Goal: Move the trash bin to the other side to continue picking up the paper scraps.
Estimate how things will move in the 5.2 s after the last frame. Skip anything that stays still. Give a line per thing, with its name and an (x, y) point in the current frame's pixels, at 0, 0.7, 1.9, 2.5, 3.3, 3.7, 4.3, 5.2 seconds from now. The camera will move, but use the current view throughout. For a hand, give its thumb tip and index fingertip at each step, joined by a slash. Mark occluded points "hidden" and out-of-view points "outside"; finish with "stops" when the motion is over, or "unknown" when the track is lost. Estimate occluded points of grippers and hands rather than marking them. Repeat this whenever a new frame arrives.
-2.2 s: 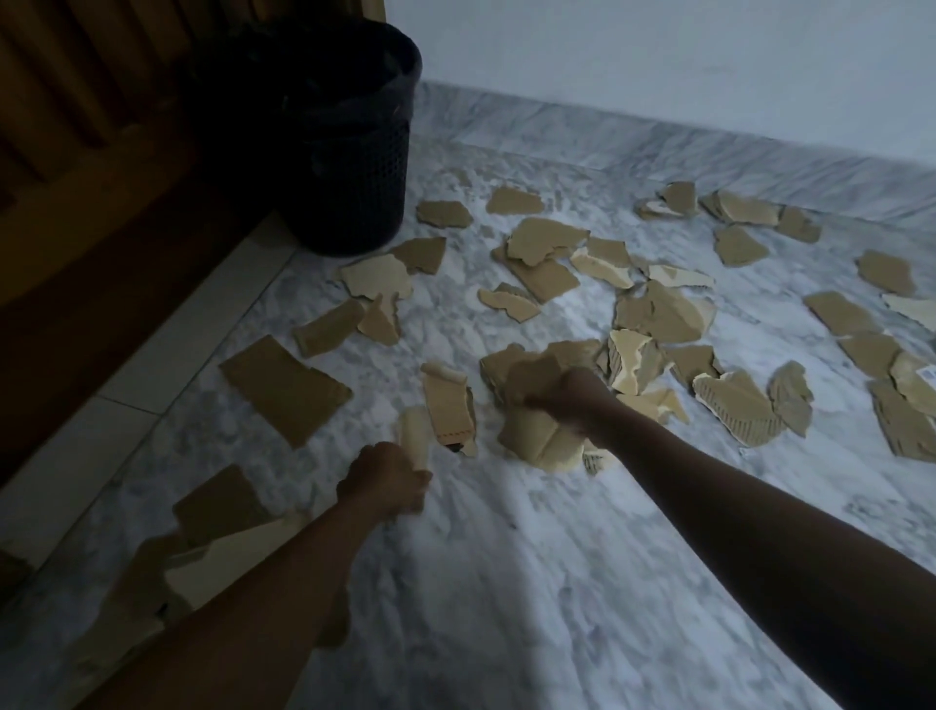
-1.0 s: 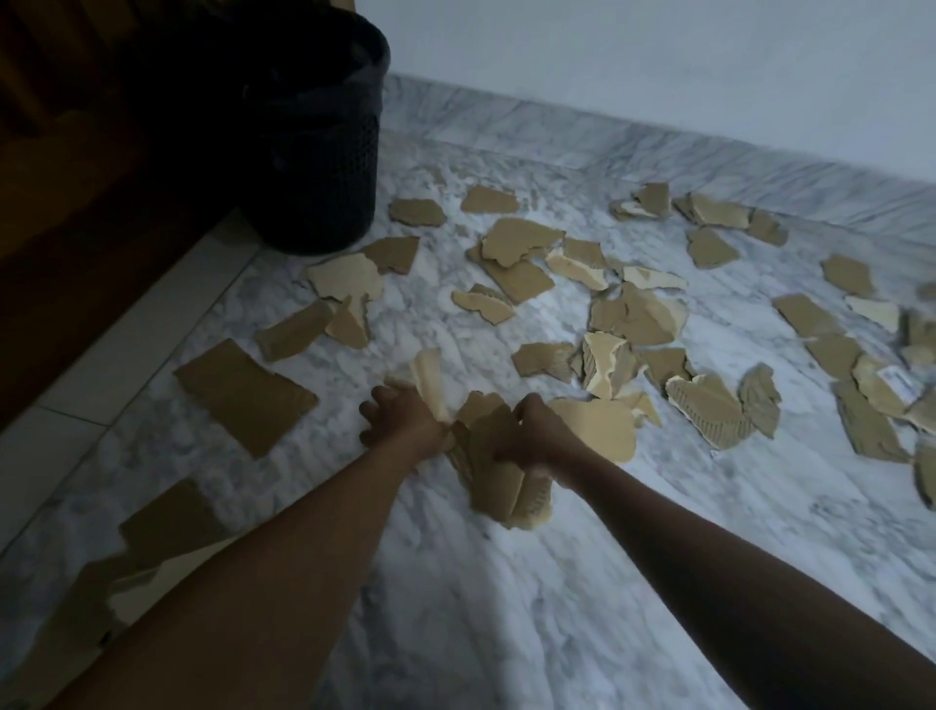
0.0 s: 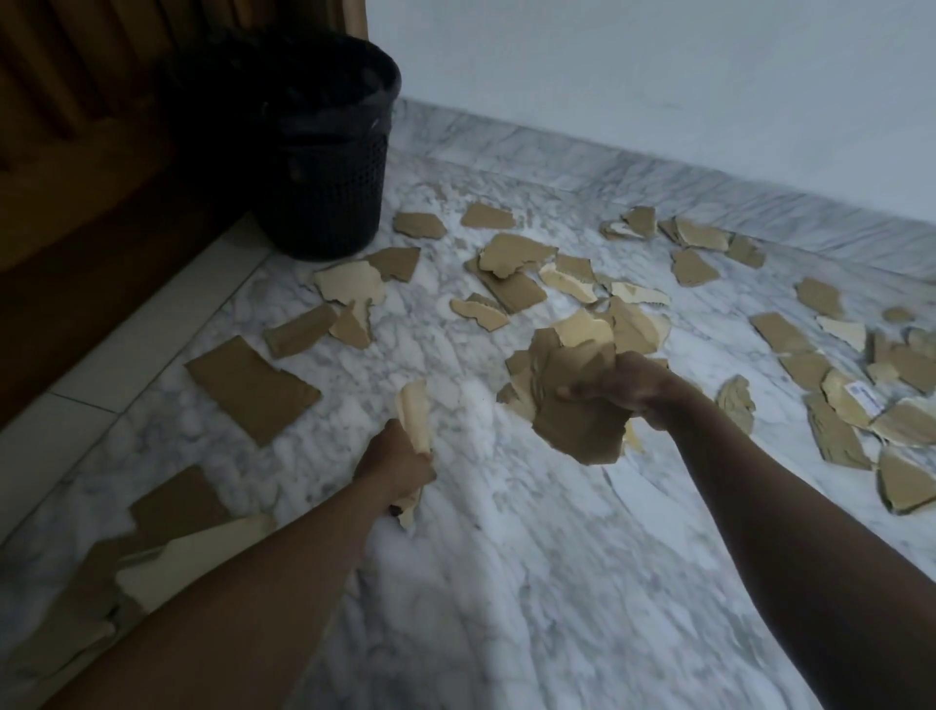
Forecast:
bunch of cardboard scraps with pale strip: (414, 436) (285, 505) (34, 606) (121, 606) (13, 670) (97, 667) (129, 622) (140, 616)
stack of brown cardboard scraps: (570, 392) (465, 456) (264, 561) (297, 503) (192, 511) (223, 441) (241, 430) (206, 437)
left hand: (438, 461)/(403, 434) (292, 519)/(260, 486) (73, 574)/(36, 558) (130, 601)/(89, 561) (18, 621)/(14, 627) (127, 673)/(64, 617) (149, 634)/(43, 587) (156, 621)/(92, 583)
right hand: (560, 396)/(577, 384) (455, 466)/(467, 435) (251, 579)/(262, 517) (288, 521)/(294, 477) (165, 520)/(226, 476) (191, 446)/(244, 401) (219, 425)/(278, 391) (202, 464)/(230, 411)

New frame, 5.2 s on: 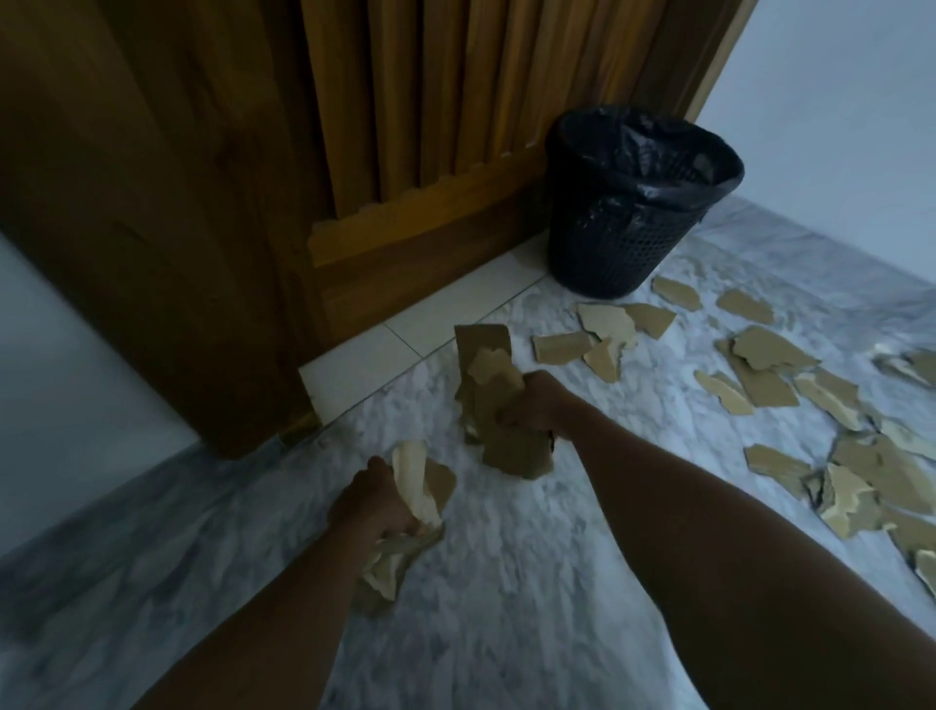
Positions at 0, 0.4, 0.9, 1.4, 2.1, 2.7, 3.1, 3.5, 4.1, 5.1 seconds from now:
bunch of cardboard scraps with pale strip: (411, 512) (465, 437) (662, 60) hidden hidden hidden hidden hidden hidden hidden
stack of brown cardboard scraps: (499, 403) (695, 163) (762, 130) hidden hidden hidden hidden hidden hidden hidden
bunch of pale cardboard scraps: hidden hidden hidden (607, 324) (579, 357) (642, 316) (631, 327) (660, 346) (828, 507) (819, 502)
bunch of corrugated cardboard scraps: hidden hidden hidden (643, 337) (665, 347) (681, 366) (741, 377) (763, 398) (914, 450) outside
left hand: (427, 523)/(384, 471) (487, 432)/(457, 390) (680, 70)/(655, 34) (667, 133)/(641, 104) (572, 363)/(557, 344) (635, 328)/(611, 317) (618, 340)/(590, 306) (640, 352)/(620, 320) (824, 509)/(813, 467) (808, 503)/(787, 474)
right hand: (496, 422)/(515, 390) (684, 164)/(710, 165) (750, 153)/(767, 152) (745, 158)/(749, 151) (636, 385)/(638, 371) (645, 380)/(656, 374) (700, 402)/(713, 389) (709, 414)/(725, 411) (847, 452)/(857, 466) (915, 563)/outside

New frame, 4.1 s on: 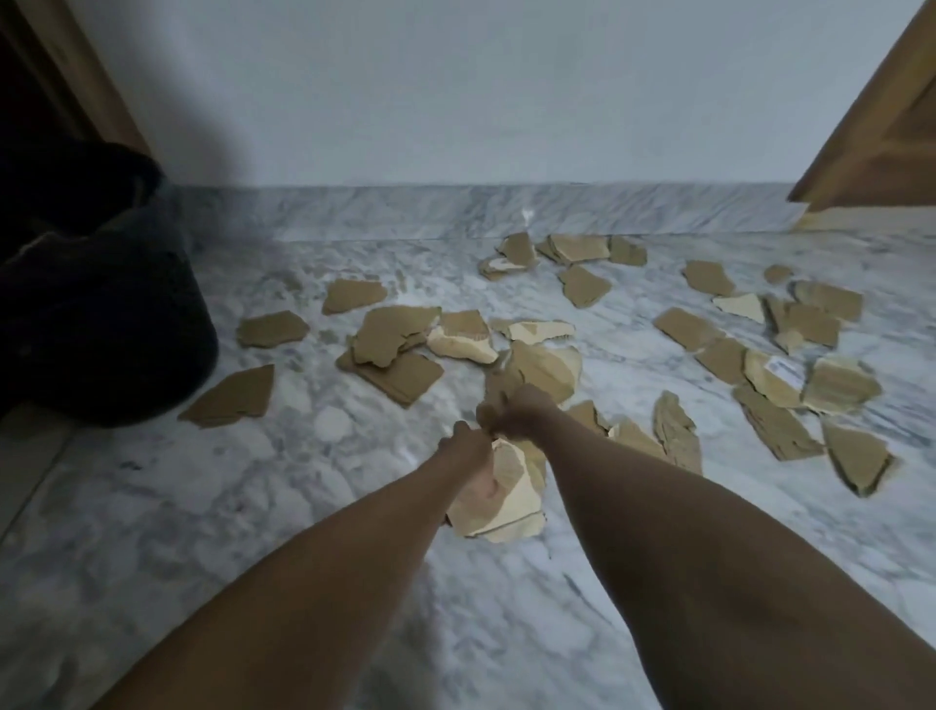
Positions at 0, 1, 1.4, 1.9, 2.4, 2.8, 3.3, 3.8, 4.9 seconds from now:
bunch of pale cardboard scraps: (494, 495) (483, 502) (529, 457) (531, 465) (526, 469) (558, 443) (581, 451) (542, 470) outside
bunch of corrugated cardboard scraps: (505, 398) (610, 454) (625, 458) (622, 462) (691, 434) (682, 441) (701, 426) (595, 412) outside
left hand: (504, 478)/(480, 434) (489, 488)/(465, 460) (531, 432)/(506, 410) (527, 446)/(476, 421) (530, 455)/(493, 428) (555, 431)/(544, 418) (569, 465)/(536, 418) (538, 458)/(534, 418) (103, 58)/(85, 69)
right hand: (486, 407)/(507, 405) (589, 457)/(615, 436) (591, 454)/(620, 424) (585, 459)/(620, 425) (638, 421)/(697, 416) (634, 422)/(692, 421) (645, 415)/(668, 420) (563, 409)/(594, 410) outside

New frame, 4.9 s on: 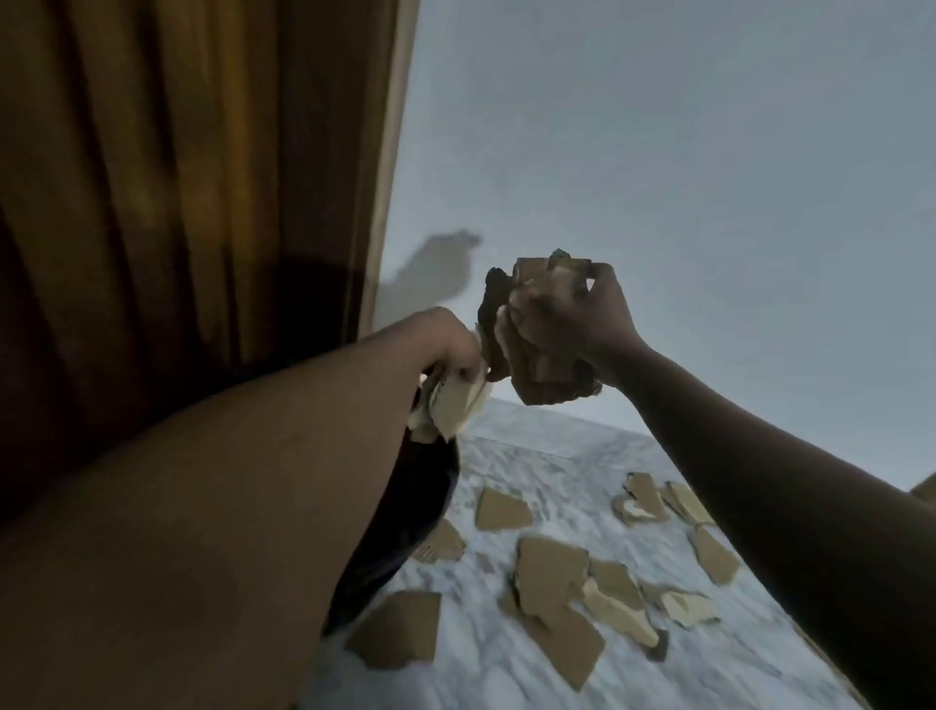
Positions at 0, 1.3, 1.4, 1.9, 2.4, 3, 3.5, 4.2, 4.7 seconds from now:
black mesh trash bin: (402, 505) (443, 441) (500, 432) (852, 502) outside outside outside hidden hidden
left hand: (486, 364)/(461, 362) (326, 379)/(329, 381) (396, 379)/(404, 391) (779, 481)/(774, 478) outside outside outside (562, 494)/(545, 455) (444, 625)/(421, 570)
right hand: (541, 284)/(569, 272) (553, 419)/(540, 420) (615, 416)/(601, 418) outside outside outside outside (605, 526)/(609, 527) (527, 572)/(526, 552)

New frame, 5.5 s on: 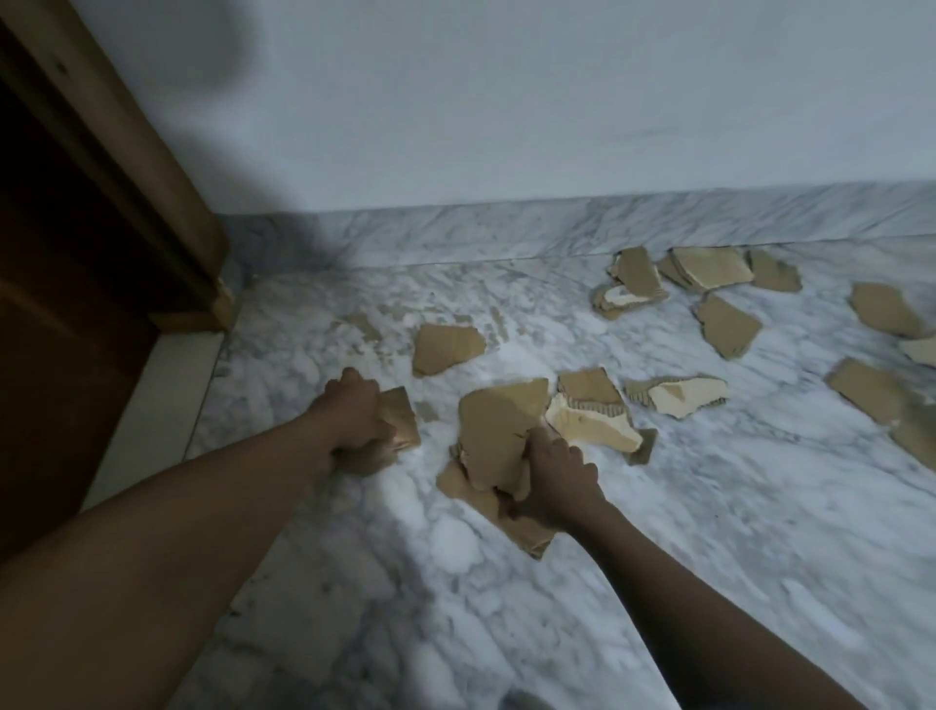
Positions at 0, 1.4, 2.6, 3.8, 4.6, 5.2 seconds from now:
bunch of torn cardboard scraps: (380, 429) (460, 367) (494, 398) (613, 355) (622, 344) (613, 351)
stack of flat brown cardboard pieces: (500, 457) (549, 440) (636, 487) (750, 357) (709, 343) (634, 291)
left hand: (395, 430)/(370, 399) (469, 350)/(435, 328) (512, 400)/(500, 382) (608, 343)/(626, 278) (619, 359)/(615, 311) (614, 355)/(621, 317)
right hand: (499, 505)/(532, 444) (566, 463)/(581, 425) (608, 474)/(622, 469) (734, 347)/(747, 343) (707, 322)/(734, 315) (643, 278)/(652, 275)

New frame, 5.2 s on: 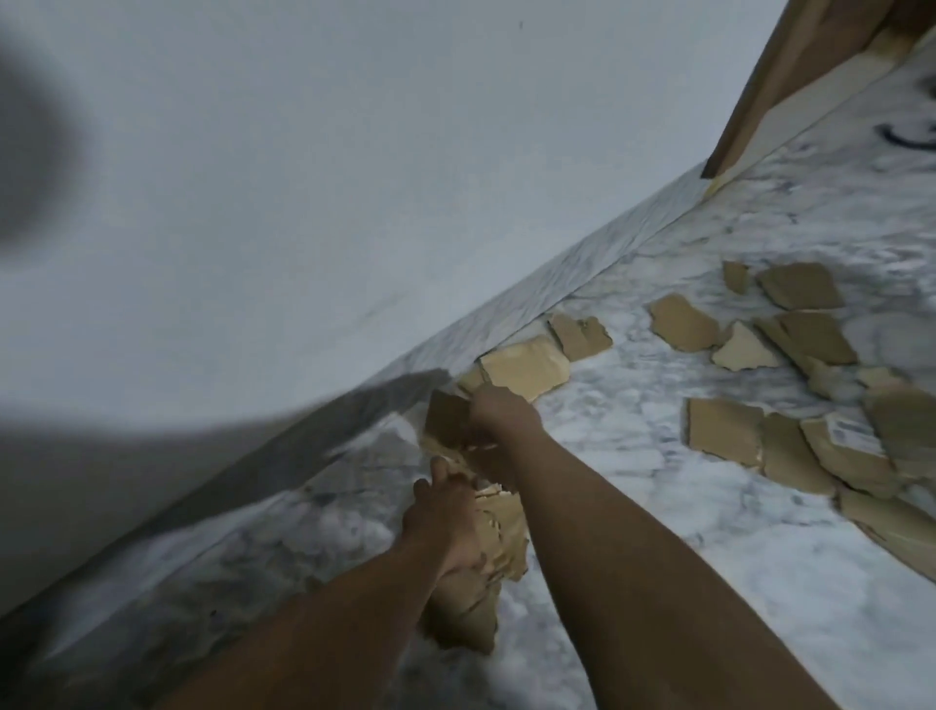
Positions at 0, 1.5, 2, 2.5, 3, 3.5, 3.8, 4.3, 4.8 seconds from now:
bunch of torn cardboard scraps: (480, 564) (567, 486) (441, 476) (437, 475) (428, 478) (925, 387) outside outside outside
stack of flat brown cardboard pieces: (465, 432) (663, 533) (618, 511) (489, 413) (533, 430) outside hidden outside outside
left hand: (483, 548)/(468, 482) (557, 467)/(563, 440) (456, 490)/(433, 422) (440, 480)/(424, 428) (468, 473)/(446, 412) outside/(898, 305) outside outside outside
right hand: (465, 431)/(473, 415) (667, 524)/(677, 522) (592, 501)/(612, 493) (487, 396)/(514, 376) (534, 429)/(559, 394) outside unknown

